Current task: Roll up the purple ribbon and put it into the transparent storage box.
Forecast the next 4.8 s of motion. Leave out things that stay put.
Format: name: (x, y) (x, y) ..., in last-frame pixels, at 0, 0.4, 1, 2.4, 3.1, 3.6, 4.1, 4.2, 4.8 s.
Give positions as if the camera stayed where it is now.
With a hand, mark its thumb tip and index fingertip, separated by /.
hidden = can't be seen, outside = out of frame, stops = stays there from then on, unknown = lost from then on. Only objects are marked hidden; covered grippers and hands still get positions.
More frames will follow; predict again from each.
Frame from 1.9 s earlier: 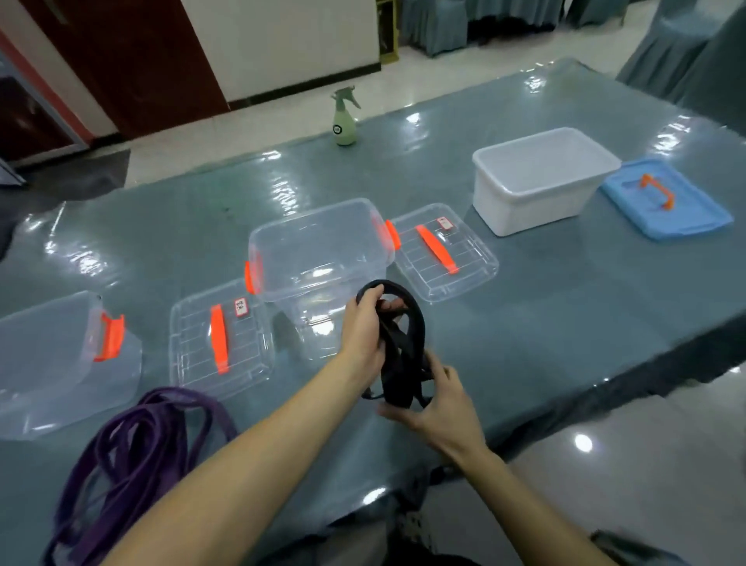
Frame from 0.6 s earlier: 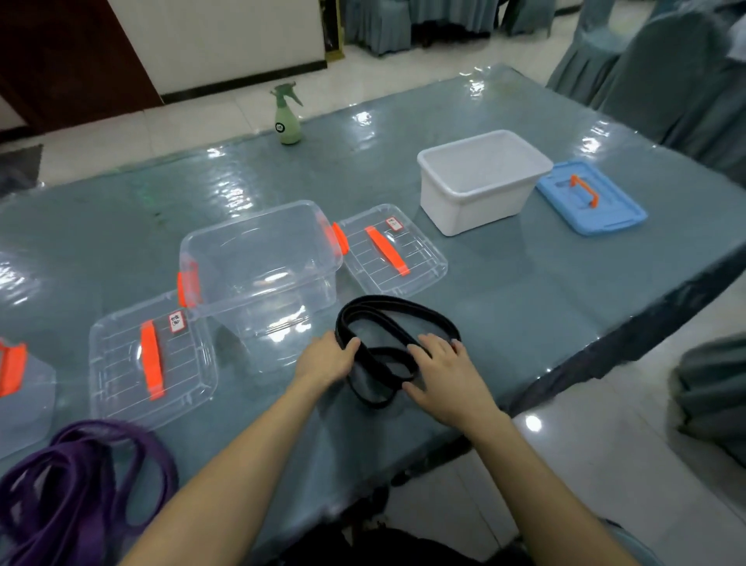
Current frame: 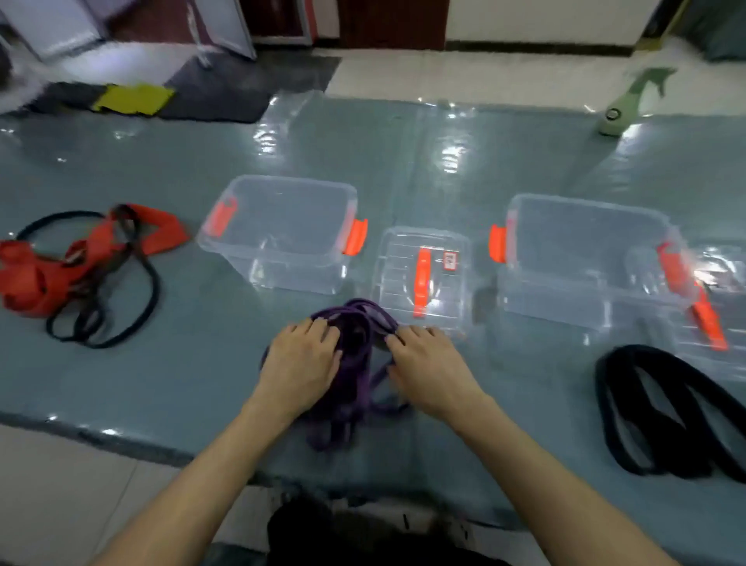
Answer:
thin black band: (103, 286) (103, 286) (101, 276) (148, 284) (133, 255) (179, 237) (68, 227) (75, 207) outside
wide red band: (76, 263) (76, 263) (76, 263) (125, 286) (97, 303) (121, 298) stops
left hand: (336, 355)/(328, 342) (108, 353)/(100, 346) (48, 368)/(49, 353) (42, 299)/(14, 294) (148, 296)/(131, 262) (151, 248)/(137, 256) outside/(21, 112) outside outside
right hand: (394, 360)/(392, 347) (184, 339)/(192, 326) (111, 339)/(116, 330) (182, 306)/(201, 328) (124, 226)/(146, 238) (109, 184)/(151, 211) (15, 218)/(74, 176) (33, 179)/(62, 179) outside

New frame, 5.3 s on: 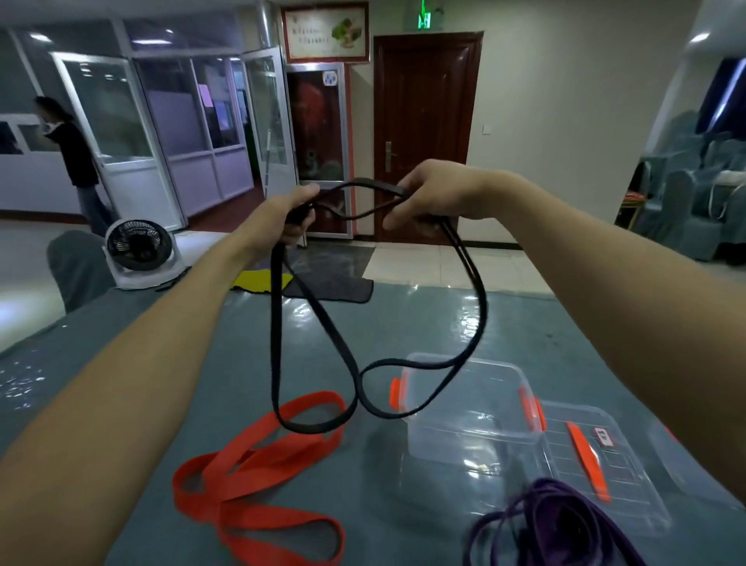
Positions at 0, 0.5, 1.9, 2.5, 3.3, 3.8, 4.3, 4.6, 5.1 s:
thin black band: (367, 204) (398, 231) outside outside outside outside hidden hidden hidden
wide red band: (256, 478) (256, 478) (256, 478) (256, 478) (256, 478) (256, 478) (256, 478) (265, 466) (283, 460)
left hand: (319, 184)/(304, 222) (349, 209)/(335, 241) (716, 367)/(725, 363) outside outside (622, 560)/(615, 554) outside outside (287, 563)/(279, 491)
right hand: (385, 221)/(398, 220) (378, 229)/(396, 238) outside outside outside outside (373, 555)/(372, 507) outside/(285, 512) (347, 511)/(349, 501)

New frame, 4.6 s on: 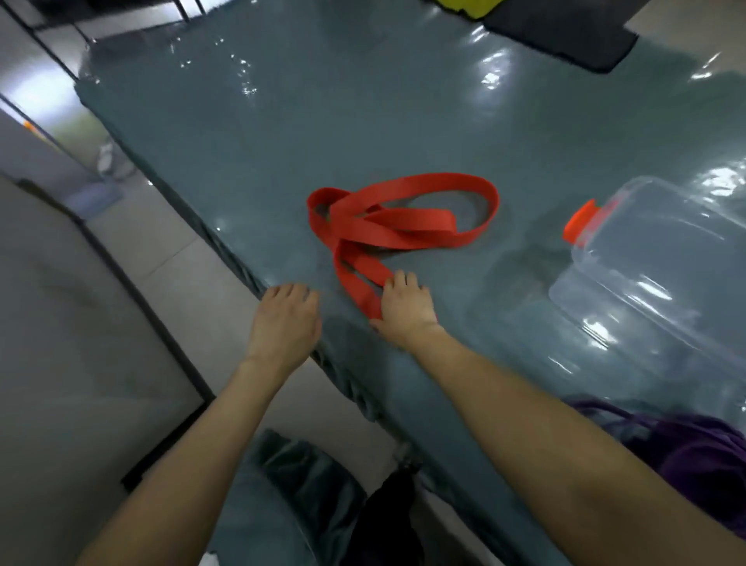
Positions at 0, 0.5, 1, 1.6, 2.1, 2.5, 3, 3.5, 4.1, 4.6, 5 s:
wide red band: (390, 228) (408, 230) (476, 248) (525, 245) (631, 225) (643, 143) (565, 129) outside hidden hidden outside
left hand: (304, 315)/(303, 311) (381, 316)/(394, 257) (468, 295)/(482, 262) (511, 254)/(573, 193) (539, 276)/(540, 257) (671, 54)/(622, 63) (685, 37)/outside outside unknown
right hand: (367, 321)/(394, 277) (451, 312)/(457, 303) (645, 305)/(616, 279) (509, 287)/(534, 246) (673, 229)/(730, 199) (638, 317)/(677, 297) (655, 145)/(649, 169) unknown

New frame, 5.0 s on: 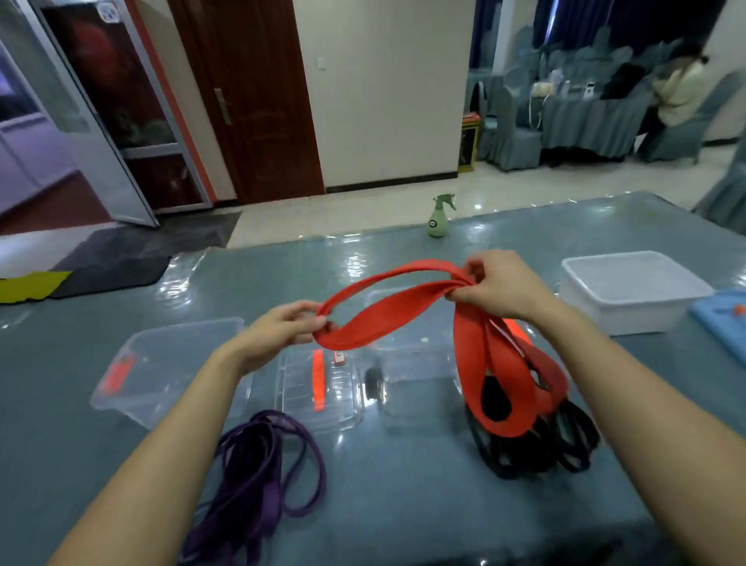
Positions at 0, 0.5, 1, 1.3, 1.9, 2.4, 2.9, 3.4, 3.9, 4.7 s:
wide red band: (460, 321) (527, 368) (650, 362) (712, 376) (706, 374) (705, 377) (705, 377) hidden hidden hidden
purple ribbon band: (251, 478) (251, 478) (251, 478) (251, 478) (251, 478) (251, 478) (251, 478) (251, 478) (231, 480) (78, 447)
left hand: (331, 329)/(331, 319) (528, 378)/(522, 335) (688, 358)/(671, 353) (698, 340)/(730, 350) (713, 386)/(695, 385) (694, 386)/(676, 375) (473, 422)/(467, 424) (252, 517)/(237, 529) (203, 525)/(168, 493) (38, 449)/(24, 457)
right hand: (449, 295)/(467, 291) (522, 310)/(530, 292) (706, 351)/(690, 347) (741, 377)/outside (725, 395)/(728, 375) (740, 383)/(733, 376) (516, 407)/(506, 391) (338, 471)/(341, 467) (257, 482)/(260, 419) (102, 419)/(121, 424)

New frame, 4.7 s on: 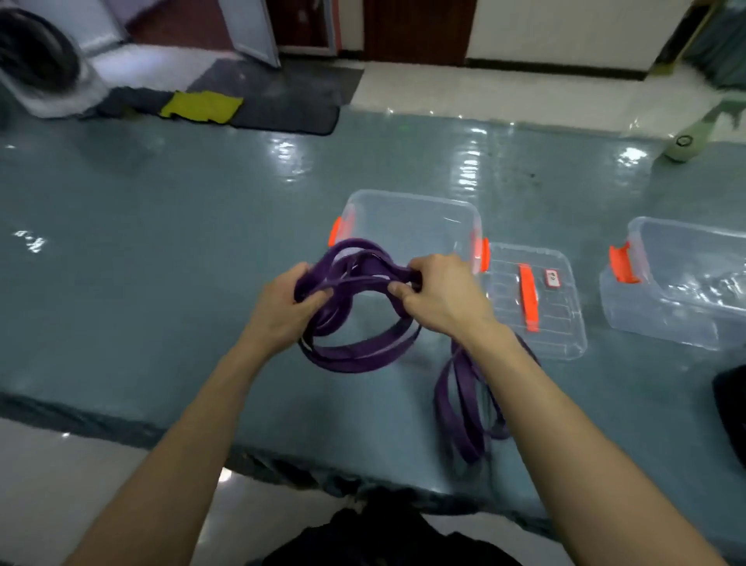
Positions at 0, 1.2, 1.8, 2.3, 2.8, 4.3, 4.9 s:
purple ribbon band: (358, 301) (245, 307) (234, 310) (218, 309) (212, 309) outside outside
left hand: (326, 291)/(317, 295) (156, 313)/(155, 302) (206, 350)/(202, 351) (196, 363)/(208, 349) (205, 356)/(214, 344) outside outside
right hand: (394, 284)/(421, 297) (278, 355)/(296, 353) (297, 320)/(304, 334) (242, 298)/(263, 277) (235, 302)/(245, 297) unknown

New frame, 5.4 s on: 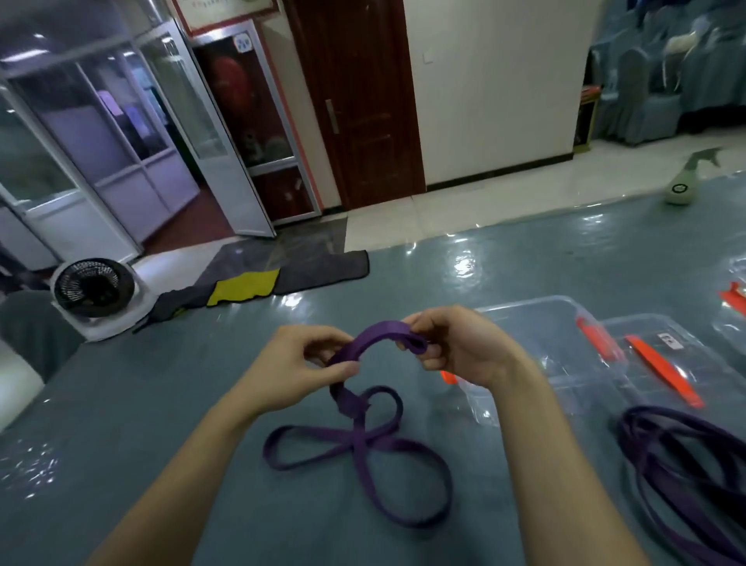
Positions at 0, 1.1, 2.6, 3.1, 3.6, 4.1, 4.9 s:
purple ribbon band: (356, 414) (358, 410) (366, 432) (344, 433) (351, 417) (354, 403) (345, 422)
left hand: (356, 366)/(360, 351) (374, 441)/(367, 432) (406, 388)/(397, 371) (399, 392)/(397, 374) (388, 379)/(389, 354) (391, 365)/(389, 335) (386, 387)/(376, 347)
right hand: (417, 333)/(400, 339) (436, 267)/(418, 245) (439, 353)/(415, 353) (414, 402)/(407, 378) (410, 366)/(415, 357) (409, 368)/(402, 350) (383, 386)/(387, 367)

